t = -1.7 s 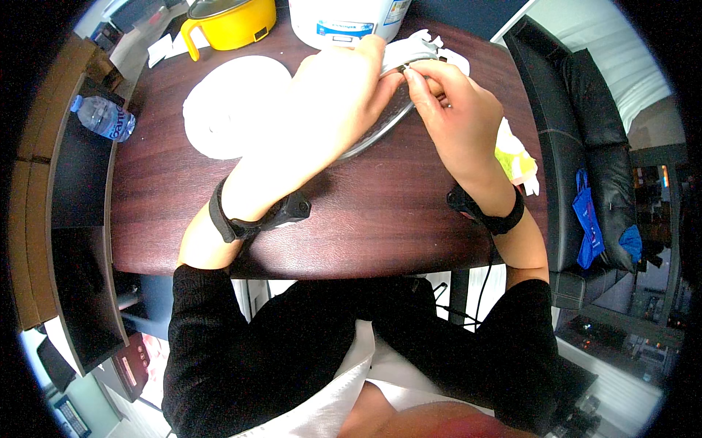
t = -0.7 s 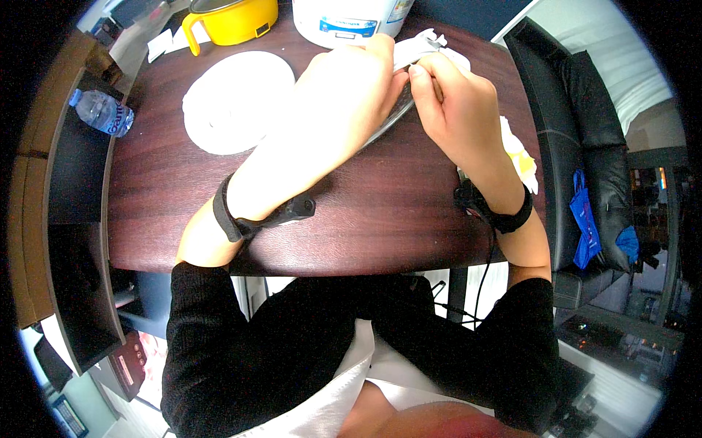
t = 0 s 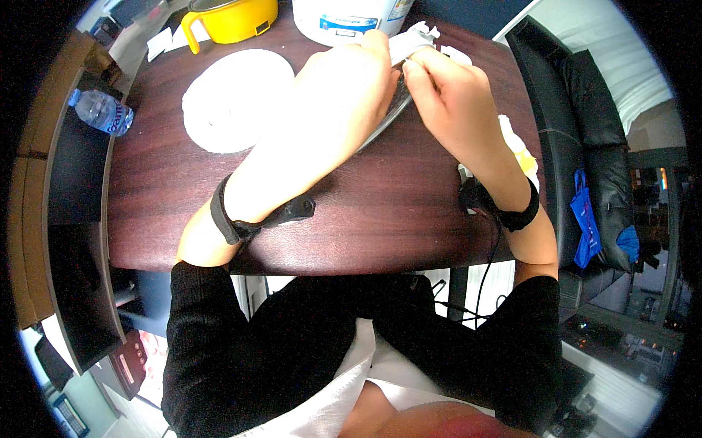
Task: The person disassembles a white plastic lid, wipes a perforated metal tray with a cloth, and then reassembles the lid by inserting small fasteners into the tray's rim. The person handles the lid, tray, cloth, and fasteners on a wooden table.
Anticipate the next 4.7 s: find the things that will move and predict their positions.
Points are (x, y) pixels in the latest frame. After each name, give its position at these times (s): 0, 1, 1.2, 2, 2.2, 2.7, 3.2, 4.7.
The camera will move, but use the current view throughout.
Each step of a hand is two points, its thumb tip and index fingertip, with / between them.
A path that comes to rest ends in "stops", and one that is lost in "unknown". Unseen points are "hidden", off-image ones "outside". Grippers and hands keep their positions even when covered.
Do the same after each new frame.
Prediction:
white plastic lid with perforated metal tray: (375, 96) (376, 95) (376, 94) (386, 93) (385, 91) (390, 94) (380, 93) (383, 90)
left hand: (396, 74)/(374, 57) (377, 80)/(366, 66) (387, 79)/(373, 54) (385, 88)/(381, 72) (392, 89)/(383, 62) (385, 81)/(376, 69) (392, 65)/(360, 33) (392, 72)/(382, 25)
right hand: (405, 68)/(411, 67) (413, 60)/(401, 79) (409, 67)/(412, 75) (419, 72)/(414, 81) (411, 69)/(419, 59) (434, 63)/(417, 90) (463, 103)/(469, 106) (419, 1)/outside

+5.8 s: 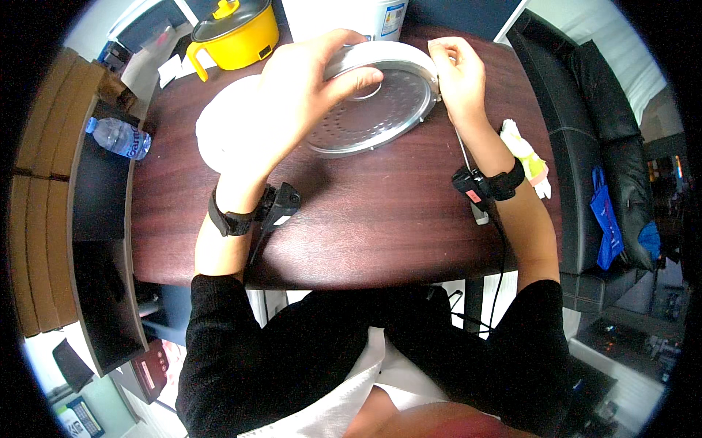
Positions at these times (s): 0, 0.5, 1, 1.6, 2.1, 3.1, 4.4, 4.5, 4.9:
white plastic lid with perforated metal tray: (366, 99) (365, 101) (360, 100) (364, 106) (368, 107) (375, 115) (371, 108) (373, 105) (369, 113)
small metal screw: hidden hidden hidden (379, 67) (385, 73) hidden hidden (403, 176) (403, 176)
left hand: (380, 79)/(362, 43) (375, 86)/(355, 51) (382, 77)/(355, 47) (384, 85)/(359, 47) (389, 87)/(368, 50) (393, 95)/(377, 68) (357, 60)/(355, 80) (364, 61)/(365, 81) (387, 69)/(398, 69)
right hand: (429, 43)/(430, 43) (413, 31)/(412, 29) (407, 53)/(410, 48) (389, 72)/(391, 65) (395, 73)/(402, 64) (411, 64)/(409, 80) (407, 170)/(419, 162) (402, 156)/(409, 138) (438, 106)/(426, 98)

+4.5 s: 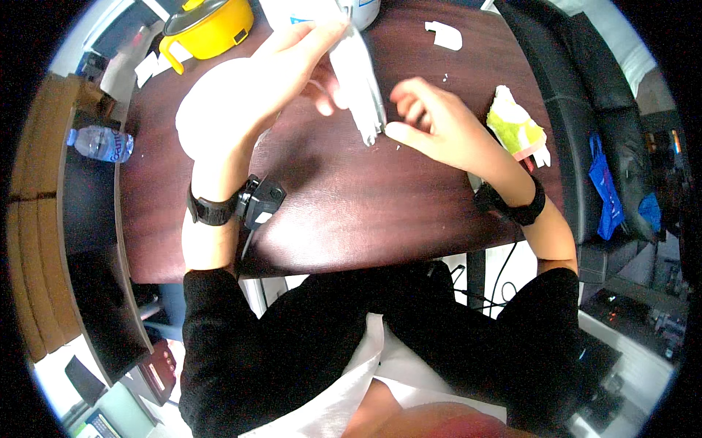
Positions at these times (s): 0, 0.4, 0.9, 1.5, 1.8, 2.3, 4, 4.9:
white plastic lid with perforated metal tray: (355, 74) (352, 83) (364, 76) (376, 72) (375, 70) (362, 70) (365, 44) (367, 59)
left hand: (341, 28)/(345, 50) (367, 33)/(380, 34) (412, 98)/(412, 83) (394, 72)/(399, 64) (407, 72)/(387, 57) (364, 56)/(363, 36) (349, 72)/(335, 23) (352, 63)/(365, 43)
right hand: (391, 127)/(399, 107) (426, 71)/(413, 65) (443, 77)/(423, 63) (415, 75)/(402, 59) (408, 69)/(399, 56) (382, 59)/(379, 47) (367, 50)/(369, 48) (363, 55)/(375, 59)

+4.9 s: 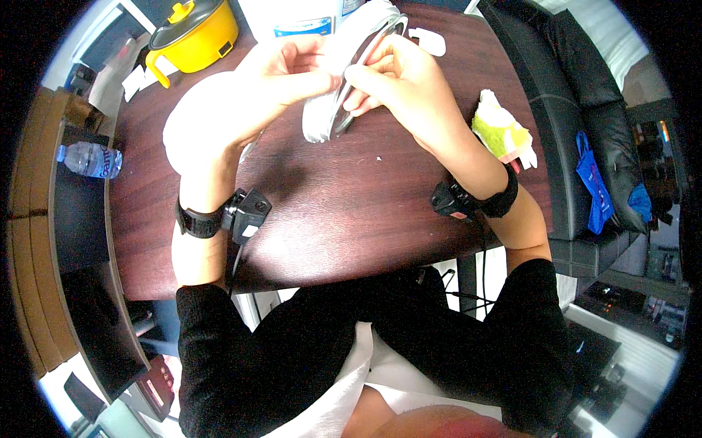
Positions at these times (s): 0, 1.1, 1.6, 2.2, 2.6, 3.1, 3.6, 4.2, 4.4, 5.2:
white plastic lid with perforated metal tray: (349, 72) (344, 73) (338, 79) (345, 67) (346, 72) (336, 86) (349, 85) (349, 77) (341, 70) (324, 73)
left hand: (334, 78)/(346, 56) (342, 82)/(357, 60) (337, 81)/(359, 67) (342, 70)/(360, 58) (360, 75)/(343, 51) (309, 64)/(305, 33) (300, 75)/(293, 38) (295, 77)/(287, 60) (291, 60)/(282, 45) (275, 52)/(269, 34)
right hand: (345, 68)/(357, 72) (342, 73)/(355, 75) (341, 92)/(347, 82) (348, 103)/(357, 79) (340, 104)/(351, 79) (366, 32)/(365, 2) (380, 42)/(377, 34) (396, 41)/(395, 38) (394, 39)/(391, 38) (380, 161)/(393, 153)

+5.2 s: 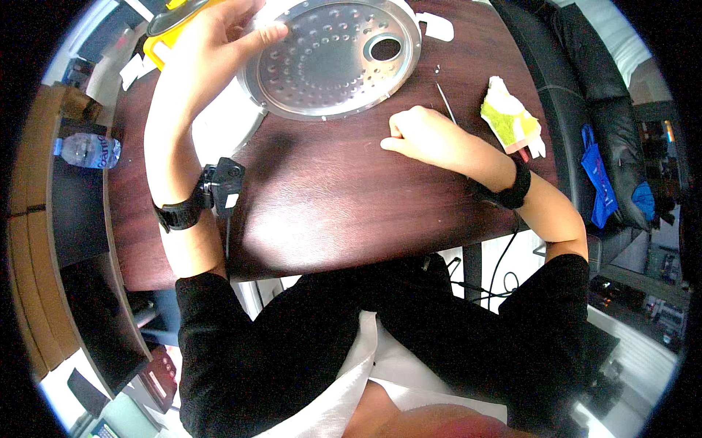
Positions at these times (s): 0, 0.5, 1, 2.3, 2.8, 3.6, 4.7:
white plastic lid with perforated metal tray: (329, 53) (326, 54) (324, 59) (331, 70) (367, 79) (456, 96) (429, 84)
left hand: (277, 31)/(271, 13) (277, 32)/(270, 11) (283, 27)/(267, 17) (337, 67)/(322, 30) (392, 115)/(372, 71) (373, 65)/(378, 66) (353, 39)/(360, 42)
right hand: (386, 144)/(400, 137) (371, 138)/(391, 134) (380, 145)/(396, 133) outside outside (612, 41)/(599, 25) (580, 13)/(552, 9)

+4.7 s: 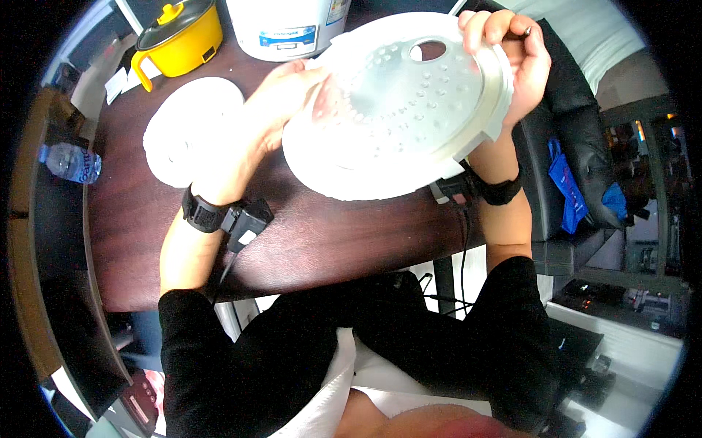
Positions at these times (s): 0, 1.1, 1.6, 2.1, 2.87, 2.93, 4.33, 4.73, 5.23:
white plastic lid with perforated metal tray: (397, 107) (329, 98) (316, 94) (314, 94) (359, 90) (358, 93) (346, 101) (346, 107) (346, 110)
left hand: (329, 66)/(335, 69) (301, 78)/(288, 47) (285, 66)/(279, 34) (281, 66)/(276, 37) (319, 71)/(312, 48) (325, 75)/(315, 50) (374, 120)/(357, 60) (379, 118)/(370, 74) (367, 107)/(354, 67)
right hand: (537, 32)/(509, 33) (383, 9)/(380, 19) (381, 40)/(374, 55) (368, 49)/(367, 63) (436, 24)/(428, 35) (433, 24)/(426, 35) (369, 64)/(363, 74) (367, 74)/(361, 84) (361, 86)/(359, 94)

